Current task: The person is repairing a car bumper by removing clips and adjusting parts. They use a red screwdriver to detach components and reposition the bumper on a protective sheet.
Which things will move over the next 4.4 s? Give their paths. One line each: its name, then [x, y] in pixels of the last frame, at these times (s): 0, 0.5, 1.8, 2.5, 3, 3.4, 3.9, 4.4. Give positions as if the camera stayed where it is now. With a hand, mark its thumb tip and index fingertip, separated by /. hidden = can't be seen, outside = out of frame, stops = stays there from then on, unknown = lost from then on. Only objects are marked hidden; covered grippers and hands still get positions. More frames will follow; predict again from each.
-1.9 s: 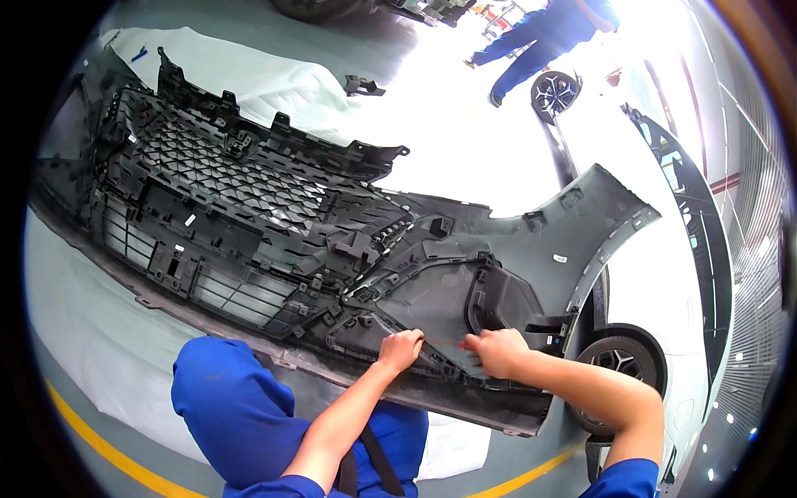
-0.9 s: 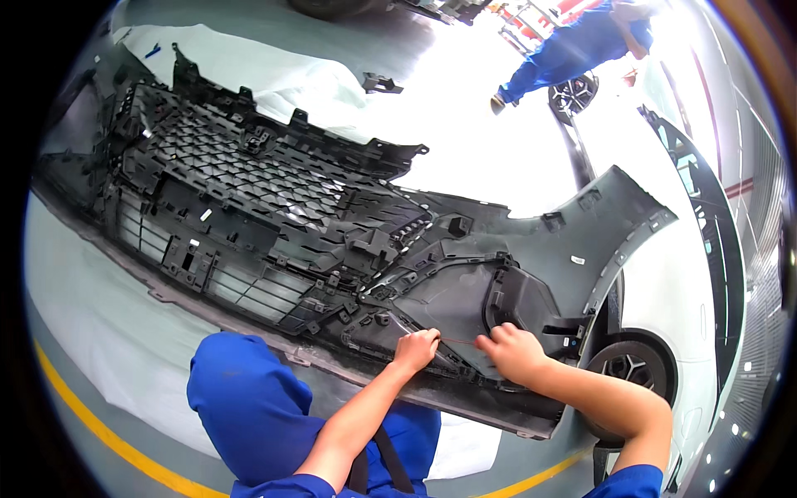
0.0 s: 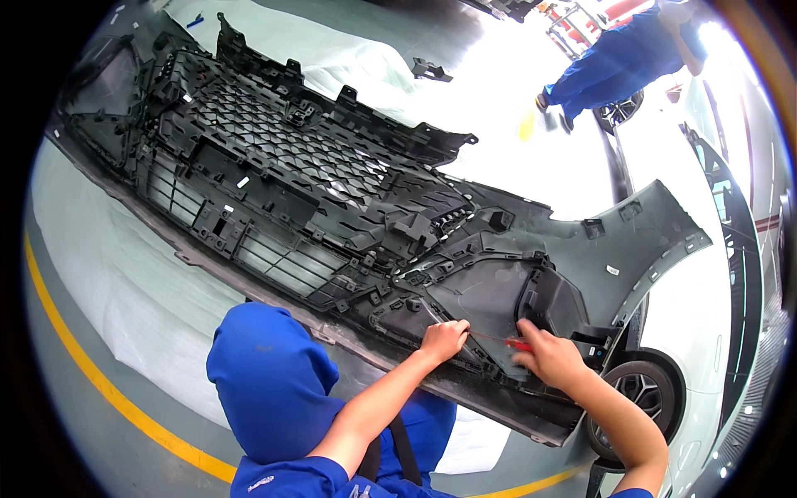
red-handled screwdriver: [506, 341] [506, 341] [510, 343] [511, 338] [592, 262] [582, 270] [583, 271] [581, 256]
left hand: [467, 332]/[465, 327] [467, 331]/[464, 326] [463, 334]/[462, 329] [462, 333]/[461, 327] [461, 331]/[452, 328] stops
right hand: [525, 349]/[524, 336] [520, 354]/[521, 340] [514, 356]/[517, 343] [519, 352]/[518, 341] [610, 271]/[612, 264] [599, 279]/[601, 272] [600, 281]/[602, 274] [590, 255]/[590, 266]

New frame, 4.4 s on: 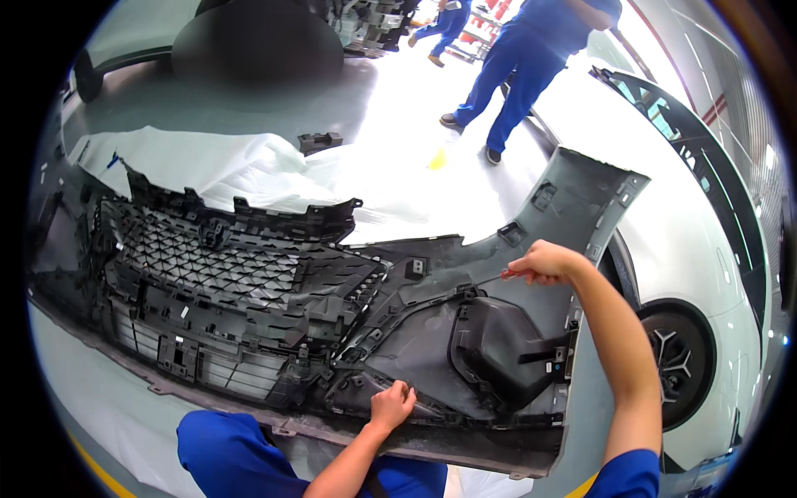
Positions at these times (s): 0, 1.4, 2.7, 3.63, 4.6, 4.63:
left hand: [414, 391]/[405, 391] [414, 394]/[408, 396] [415, 395]/[410, 396] [414, 392]/[409, 389] [394, 381]/[399, 380] [394, 381]/[400, 380]
right hand: [511, 269]/[518, 279] [528, 270]/[527, 265] [506, 262]/[511, 258] [511, 281]/[513, 272] [514, 264]/[516, 258] [515, 263]/[516, 258]

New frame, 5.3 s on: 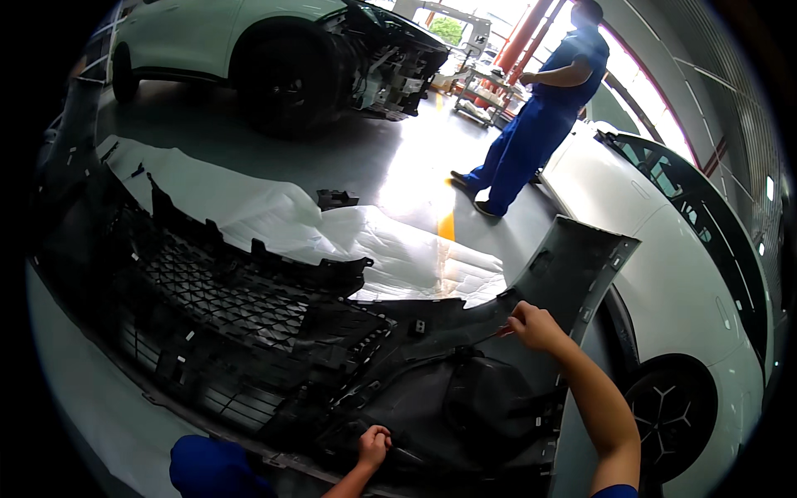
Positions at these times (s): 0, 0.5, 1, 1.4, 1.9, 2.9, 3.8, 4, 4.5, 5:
left hand: [382, 434]/[389, 434] [381, 431]/[389, 428] [414, 366]/[423, 364] [468, 352]/[452, 345] [458, 346]/[448, 339] [464, 342]/[457, 331] [433, 378]/[432, 385] [394, 443]/[396, 445] outside outside
right hand: [511, 321]/[514, 322] [510, 325]/[505, 316] [506, 325]/[506, 321] [507, 328]/[502, 316] [502, 331]/[505, 321] [493, 329]/[487, 320] outside outside outside outside

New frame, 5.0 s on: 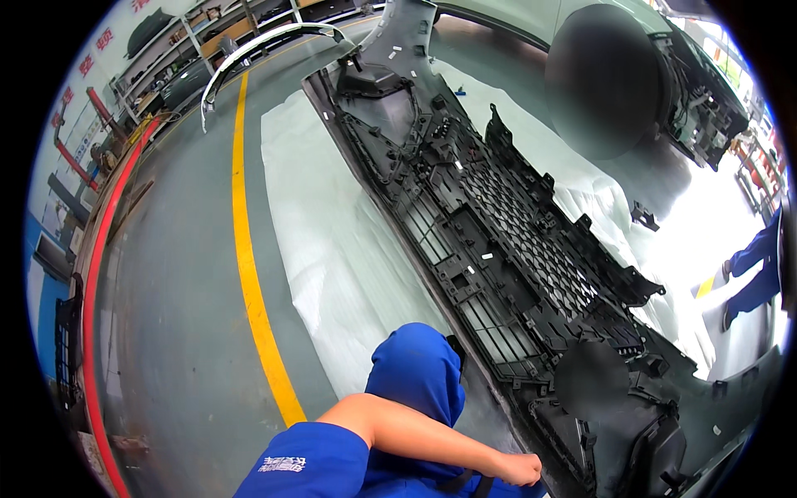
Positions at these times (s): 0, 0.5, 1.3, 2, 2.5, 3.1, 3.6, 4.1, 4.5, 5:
left hand: [530, 478]/[528, 484] [531, 495]/[528, 497] outside outside outside outside outside stops
right hand: [502, 474]/[505, 473] [508, 462]/[511, 463] [501, 485]/[503, 487] outside outside outside unknown

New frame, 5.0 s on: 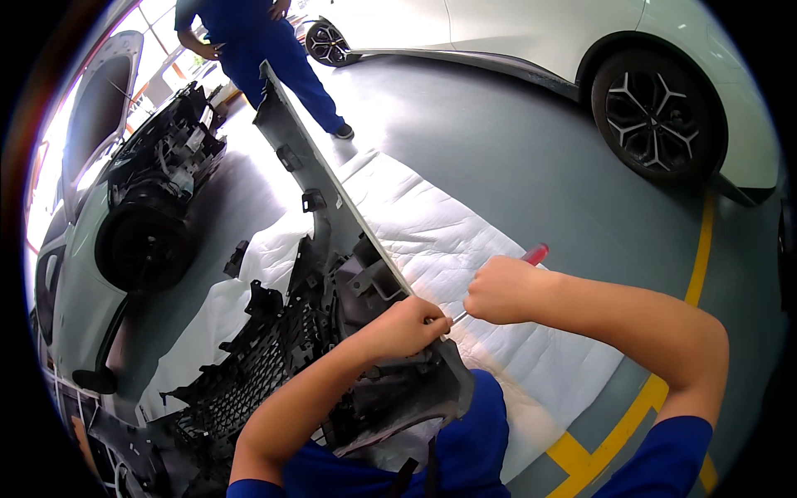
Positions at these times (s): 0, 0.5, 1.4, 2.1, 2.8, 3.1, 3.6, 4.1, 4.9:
red-handled screwdriver: [494, 289] [496, 280] [490, 261] [503, 254] hidden hidden hidden hidden [612, 267]
left hand: [452, 323]/[443, 331] [451, 324]/[442, 331] [451, 327]/[438, 330] [474, 310]/[465, 311] [465, 327]/[450, 330] [500, 306]/[484, 314] [341, 387]/[340, 405] [289, 396]/[294, 395] [279, 397]/[284, 399]
right hand: [490, 308]/[497, 304] [484, 308]/[484, 302] [480, 296]/[484, 293] [498, 274]/[490, 267] [470, 299]/[467, 295] [443, 239]/[440, 237] [426, 309]/[422, 306] [441, 378]/[440, 377] [583, 259]/[567, 268]

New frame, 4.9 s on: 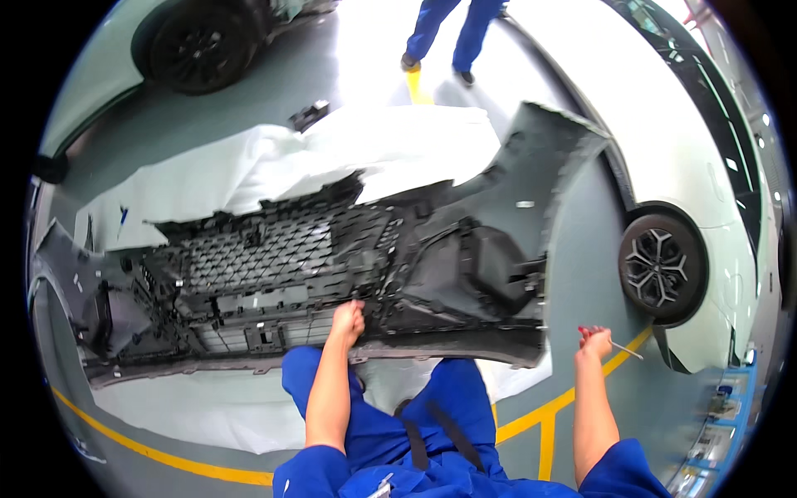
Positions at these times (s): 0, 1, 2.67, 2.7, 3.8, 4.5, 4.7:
red-handled screwdriver: [608, 341] [657, 344] [546, 51] [533, 45] hidden [401, 61] [377, 95]
bunch of small black clips and screws: hidden [631, 377] [521, 45] [508, 41] [314, 113] hidden hidden
left hand: [354, 298]/[362, 303] [631, 364]/[633, 361] [511, 42]/[511, 38] [500, 39]/[500, 35] [304, 115]/[310, 115] [340, 110]/[346, 111] [378, 100]/[385, 106]
right hand: [600, 330]/[592, 328] [654, 346]/[653, 347] [555, 56]/[553, 56] [545, 49]/[543, 49] [452, 29]/[452, 26] [410, 58]/[409, 59] [377, 95]/[376, 98]

